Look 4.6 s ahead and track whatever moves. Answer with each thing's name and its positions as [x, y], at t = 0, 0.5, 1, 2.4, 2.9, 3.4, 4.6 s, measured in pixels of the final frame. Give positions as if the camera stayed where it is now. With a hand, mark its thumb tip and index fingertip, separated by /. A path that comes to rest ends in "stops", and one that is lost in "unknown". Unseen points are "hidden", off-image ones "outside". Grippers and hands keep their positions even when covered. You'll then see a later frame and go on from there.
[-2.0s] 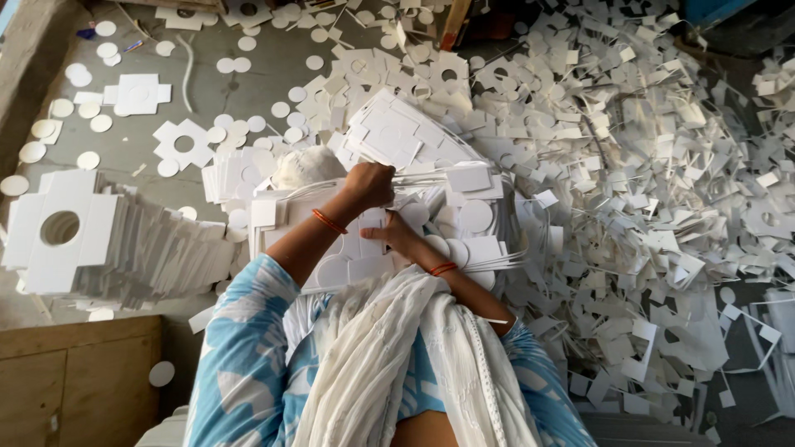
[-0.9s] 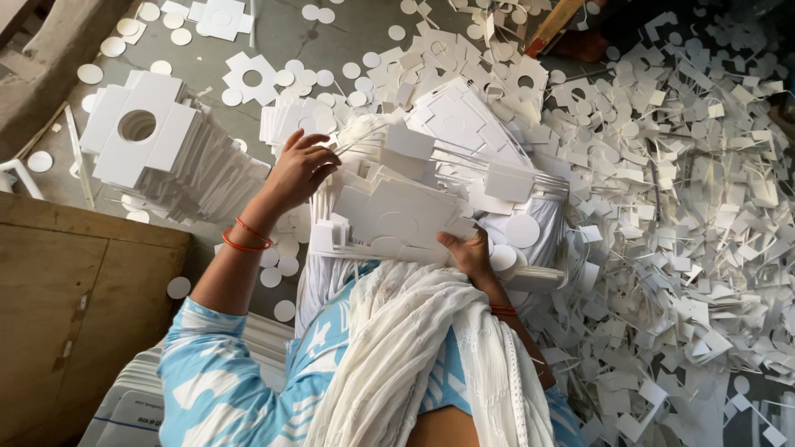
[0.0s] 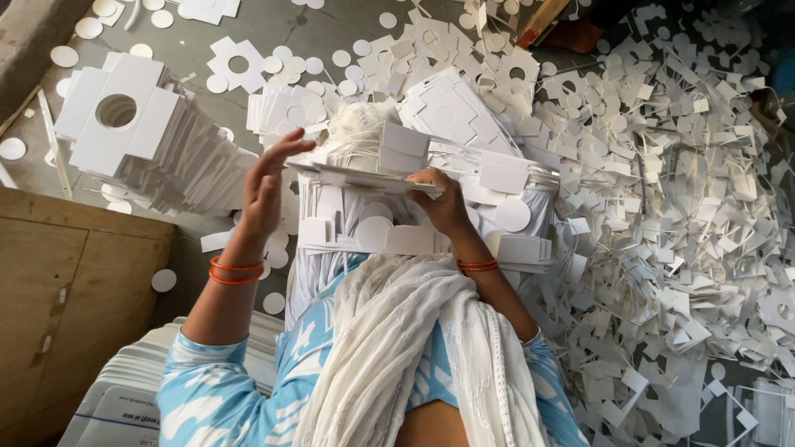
bunch of white cross-shaped cardboard cutouts: [366, 180] [367, 177] [373, 181] [379, 176] [378, 225] [365, 222] [409, 164]
left hand: [273, 179]/[302, 141] [326, 185]/[319, 155] [326, 189]/[328, 165] [333, 192]/[330, 179] [336, 235]/[357, 227] [344, 229]/[354, 214] [377, 192]/[377, 173]
right hand: [410, 195]/[417, 183] [407, 182]/[420, 169] [402, 187]/[414, 170] [408, 179]/[422, 161] [414, 230]/[407, 210] [385, 221]/[406, 170] [418, 165]/[468, 121]

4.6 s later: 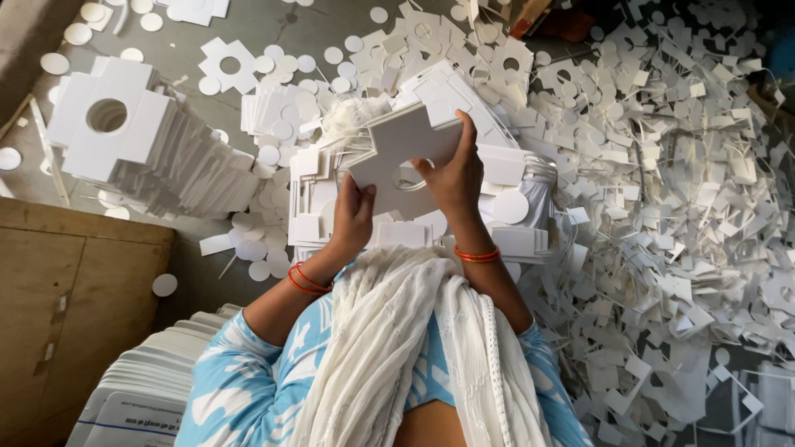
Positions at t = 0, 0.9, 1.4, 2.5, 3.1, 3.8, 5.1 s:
bunch of white cross-shaped cardboard cutouts: [404, 159] [400, 145] [387, 188] [355, 171] [387, 162] [378, 170] hidden
left hand: [373, 188]/[372, 169] [355, 173]/[349, 162] [358, 197]/[366, 177] [333, 182]/[333, 157] [361, 191]/[371, 171] [365, 181]/[349, 152] [293, 197]/[300, 185]
right hand: [413, 160]/[461, 113] [388, 164]/[388, 161] [379, 194]/[387, 194] [516, 161]/[532, 125] [365, 192]/[383, 186] [410, 173]/[412, 160] [576, 228]/[555, 231]

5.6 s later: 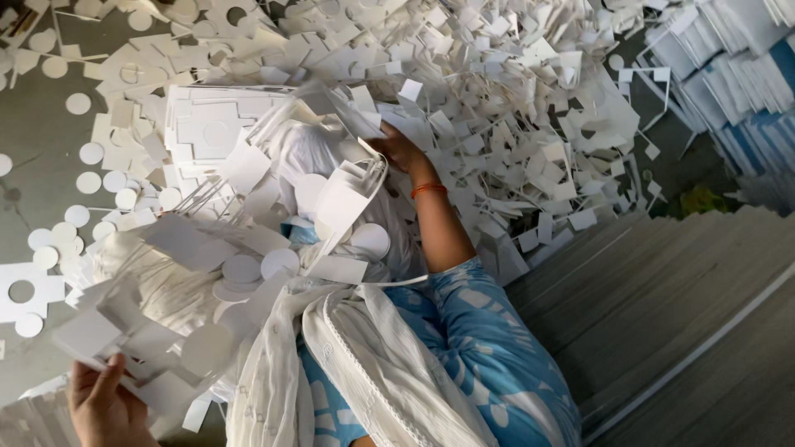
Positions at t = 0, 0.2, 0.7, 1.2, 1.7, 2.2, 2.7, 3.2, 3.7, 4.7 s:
bundle of white cardboard offcut frames: [236, 248] [224, 220] [279, 138] hidden hidden hidden hidden hidden hidden hidden
handful of white cardboard scraps: hidden hidden hidden hidden hidden hidden [452, 180] [627, 167] hidden hidden
left hand: [119, 360]/[107, 345] [119, 294]/[95, 276] [228, 212]/[259, 151] [171, 321]/[154, 273] [180, 325]/[121, 311] [165, 347]/[111, 345] [161, 364]/[109, 370] [157, 358]/[106, 354] [188, 317]/[141, 308] [150, 355]/[100, 348]
right hand: [359, 137]/[357, 123] [323, 158]/[319, 134] [271, 213]/[259, 128] [469, 57]/[496, 19] [391, 165]/[402, 135] [330, 172]/[317, 158] [428, 215]/[417, 205] [626, 179]/[664, 168] [435, 236]/[436, 212] [437, 179]/[437, 186]

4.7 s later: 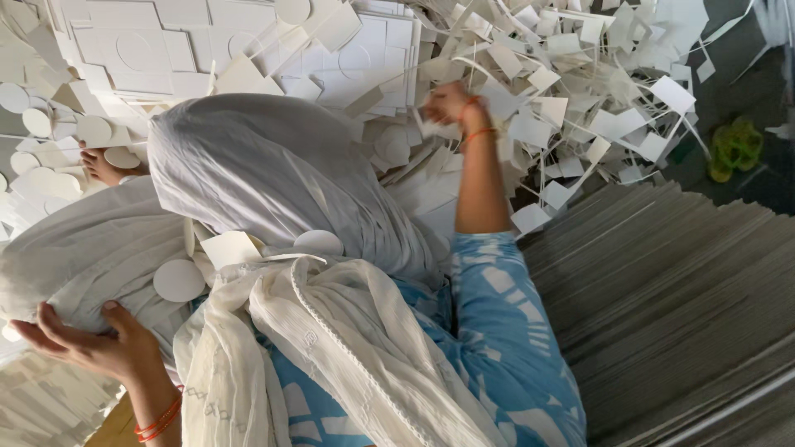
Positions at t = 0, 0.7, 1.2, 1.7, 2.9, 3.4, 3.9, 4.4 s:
white cross-shaped cardboard cutout: hidden [396, 147] [527, 44] [331, 32] [254, 170] [59, 241] outside outside
left hand: [108, 310]/[46, 309] [106, 330]/[46, 337] [126, 286]/[71, 281] [216, 216]/[173, 166] [197, 216]/[163, 193] [48, 304]/outside outside outside
right hand: [430, 97]/[430, 105] [400, 136]/[409, 133] [601, 36]/[597, 53] outside [270, 141]/[239, 58] [196, 171]/[154, 72] [272, 116]/[249, 83] [214, 142]/[187, 80]

